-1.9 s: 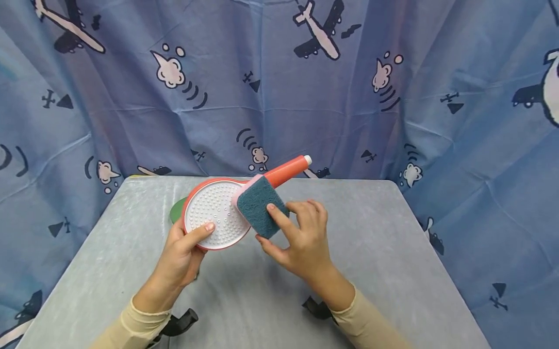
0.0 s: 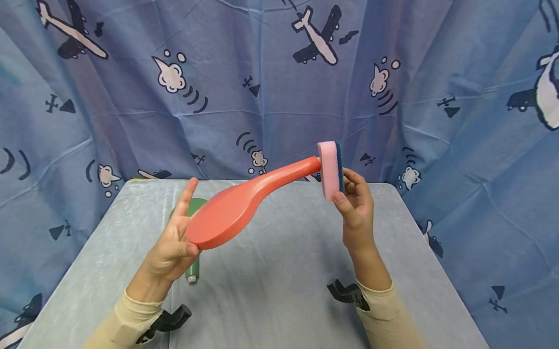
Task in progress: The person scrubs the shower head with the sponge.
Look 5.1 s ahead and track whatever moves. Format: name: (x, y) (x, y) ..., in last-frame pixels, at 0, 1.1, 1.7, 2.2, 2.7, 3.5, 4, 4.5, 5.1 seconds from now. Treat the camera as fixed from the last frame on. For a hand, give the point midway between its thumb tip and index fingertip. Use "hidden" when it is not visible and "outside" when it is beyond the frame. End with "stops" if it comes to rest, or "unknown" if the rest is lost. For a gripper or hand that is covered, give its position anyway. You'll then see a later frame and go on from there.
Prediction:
red shower head: (243, 201) (250, 209) (248, 210) (257, 211) (249, 206) (242, 207) (234, 206) (243, 209) (245, 210)
pink and teal sponge: (330, 171) (279, 209) (273, 206) (309, 185) (295, 186) (297, 183) (269, 215) (286, 193) (288, 190)
left hand: (209, 209) (233, 230) (233, 229) (235, 236) (229, 225) (222, 219) (221, 217) (227, 220) (231, 225)
right hand: (346, 181) (300, 220) (294, 218) (316, 203) (308, 201) (308, 200) (290, 221) (298, 206) (298, 203)

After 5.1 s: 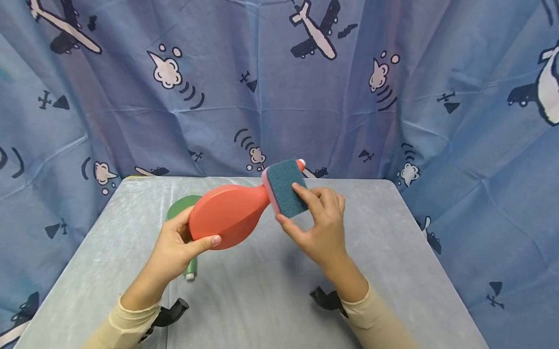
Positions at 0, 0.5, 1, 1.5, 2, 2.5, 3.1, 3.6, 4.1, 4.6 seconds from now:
red shower head: (242, 207) (241, 206) (242, 210) (246, 213) (247, 220) (237, 209) (211, 190) (216, 188) (205, 186) (191, 195)
pink and teal sponge: (286, 188) (299, 178) (277, 199) (298, 185) (291, 195) (281, 194) (299, 178) (304, 176) (287, 195) (261, 228)
left hand: (228, 223) (226, 223) (227, 224) (229, 226) (231, 231) (214, 221) (178, 194) (193, 196) (174, 185) (173, 185)
right hand: (295, 201) (306, 191) (288, 209) (305, 193) (304, 198) (299, 201) (316, 185) (323, 186) (307, 199) (283, 234)

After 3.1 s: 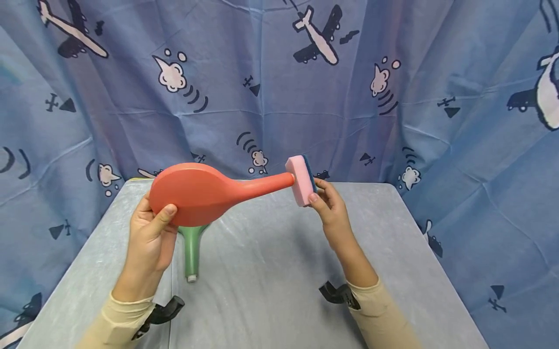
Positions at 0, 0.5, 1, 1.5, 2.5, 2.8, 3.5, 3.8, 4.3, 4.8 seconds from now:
red shower head: (216, 192) (220, 190) (209, 188) (194, 197) (225, 233) (225, 221) (239, 240) (243, 228) (248, 222) (247, 219)
pink and teal sponge: (301, 180) (306, 179) (290, 197) (264, 230) (257, 214) (243, 248) (280, 196) (290, 200) (298, 209) (293, 218)
left hand: (183, 195) (198, 198) (179, 187) (177, 187) (217, 210) (218, 208) (234, 215) (241, 206) (248, 200) (249, 199)
right hand: (318, 188) (325, 188) (310, 201) (286, 235) (274, 230) (265, 253) (294, 207) (302, 209) (312, 214) (308, 221)

